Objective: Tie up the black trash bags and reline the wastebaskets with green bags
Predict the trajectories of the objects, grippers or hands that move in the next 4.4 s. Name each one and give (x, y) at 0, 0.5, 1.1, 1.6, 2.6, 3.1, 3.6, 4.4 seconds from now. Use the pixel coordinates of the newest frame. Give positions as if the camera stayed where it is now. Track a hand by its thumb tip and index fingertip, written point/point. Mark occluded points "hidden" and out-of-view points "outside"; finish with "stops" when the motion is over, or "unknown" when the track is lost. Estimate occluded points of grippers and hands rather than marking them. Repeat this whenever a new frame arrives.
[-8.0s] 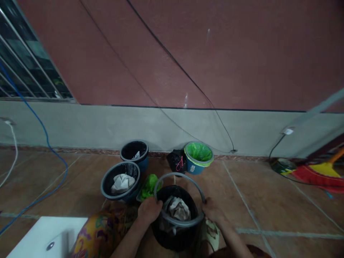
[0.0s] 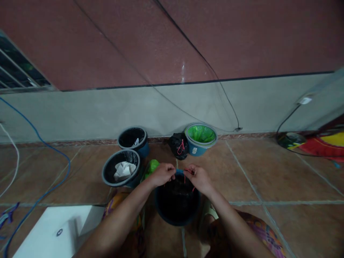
left hand: (176, 172)/(176, 177) (179, 172)/(182, 172) unknown
right hand: (184, 172)/(186, 175) (172, 178)/(172, 180) (177, 165)/(179, 174) (181, 162)/(180, 170) (183, 160)/(185, 168) (187, 157)/(189, 165) (192, 189)/(193, 181) (185, 169)/(185, 172)

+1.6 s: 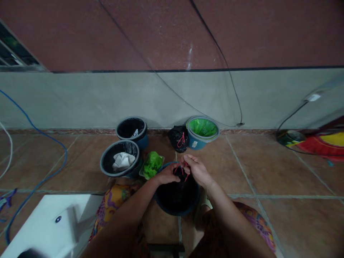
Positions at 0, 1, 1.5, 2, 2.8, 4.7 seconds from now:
left hand: (181, 182)/(186, 171) (185, 181)/(185, 186) (183, 178)/(185, 179) (178, 167)/(180, 171) (185, 178)/(185, 184) (178, 170)/(178, 171)
right hand: (183, 155)/(182, 163) (186, 153)/(187, 161) (190, 150)/(191, 158) (192, 181)/(193, 174) (186, 162)/(186, 165) (182, 171)/(179, 171)

